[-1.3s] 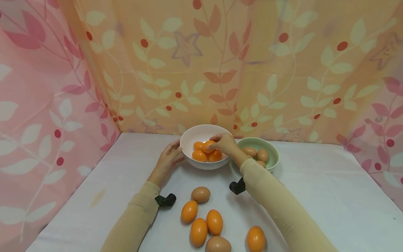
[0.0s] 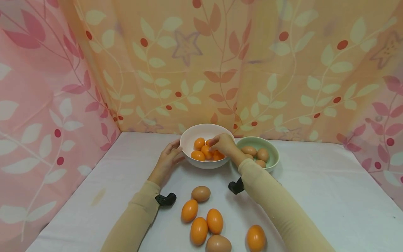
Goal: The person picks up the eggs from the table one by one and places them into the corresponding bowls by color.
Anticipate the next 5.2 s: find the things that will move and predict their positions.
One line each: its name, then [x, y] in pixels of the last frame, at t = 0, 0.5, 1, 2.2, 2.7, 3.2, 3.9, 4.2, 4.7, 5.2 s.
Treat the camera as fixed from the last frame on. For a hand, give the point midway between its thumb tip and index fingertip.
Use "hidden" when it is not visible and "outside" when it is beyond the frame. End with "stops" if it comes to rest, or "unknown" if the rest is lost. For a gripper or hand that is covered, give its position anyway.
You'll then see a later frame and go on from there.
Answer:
orange egg: [256, 238] [256, 238] [256, 238] [256, 238] [256, 238] [256, 238] [256, 240] [255, 237] [247, 206] [231, 176]
right hand: [208, 148] [213, 151] [233, 175] [259, 222] [258, 229] [257, 235] [257, 238] [256, 233] [248, 204] [232, 173]

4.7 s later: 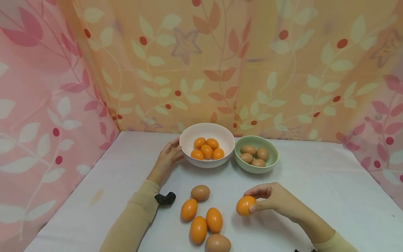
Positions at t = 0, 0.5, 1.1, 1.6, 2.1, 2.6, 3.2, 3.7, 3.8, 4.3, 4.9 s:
orange egg: [246, 205] [230, 176] [216, 155] [207, 148] [200, 143] [196, 143] [196, 144] [194, 148] stops
right hand: [247, 203] [232, 173] [217, 152] [207, 144] [199, 141] [194, 141] [193, 142] [191, 146] [190, 146] [190, 148] [193, 146]

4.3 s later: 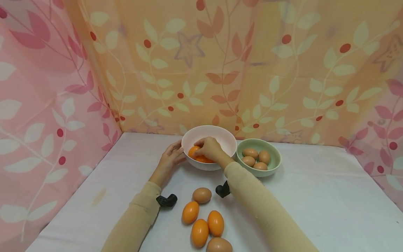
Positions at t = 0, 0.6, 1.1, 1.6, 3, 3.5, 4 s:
brown egg: [202, 195] [202, 195] [202, 195] [202, 195] [202, 196] [204, 194] [221, 177]
right hand: [191, 150] [195, 148] [203, 157] [208, 177] [201, 195] [202, 193] [220, 176]

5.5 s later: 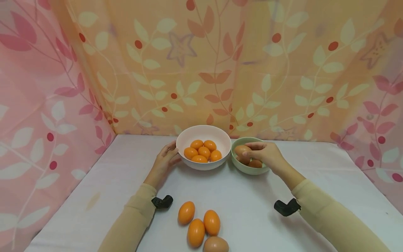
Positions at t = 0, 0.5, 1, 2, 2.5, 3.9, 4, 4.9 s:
right hand: [244, 149] [242, 147] [240, 147] [240, 147] [240, 147] [221, 191] [219, 195] [209, 218]

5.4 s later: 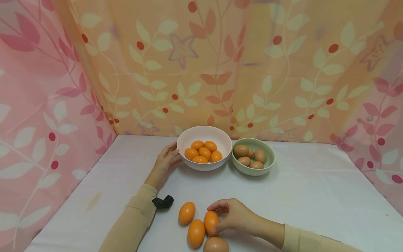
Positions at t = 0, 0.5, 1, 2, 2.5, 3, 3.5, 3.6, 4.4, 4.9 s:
orange egg: [212, 223] [210, 209] [206, 172] [195, 149] [191, 151] [190, 152] [190, 153] [190, 153] [191, 156] [191, 156]
right hand: [208, 223] [207, 207] [204, 170] [192, 148] [189, 150] [187, 151] [187, 152] [187, 152] [187, 153] [190, 186]

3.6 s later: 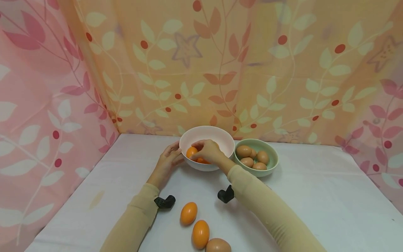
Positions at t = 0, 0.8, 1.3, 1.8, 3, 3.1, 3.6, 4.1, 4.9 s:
orange egg: [188, 213] [188, 213] [188, 213] [188, 213] [189, 214] [189, 214] [190, 210] [198, 175] [206, 149]
right hand: [189, 152] [190, 153] [192, 186] [192, 200] [186, 212] [186, 214] [187, 208] [195, 173] [204, 147]

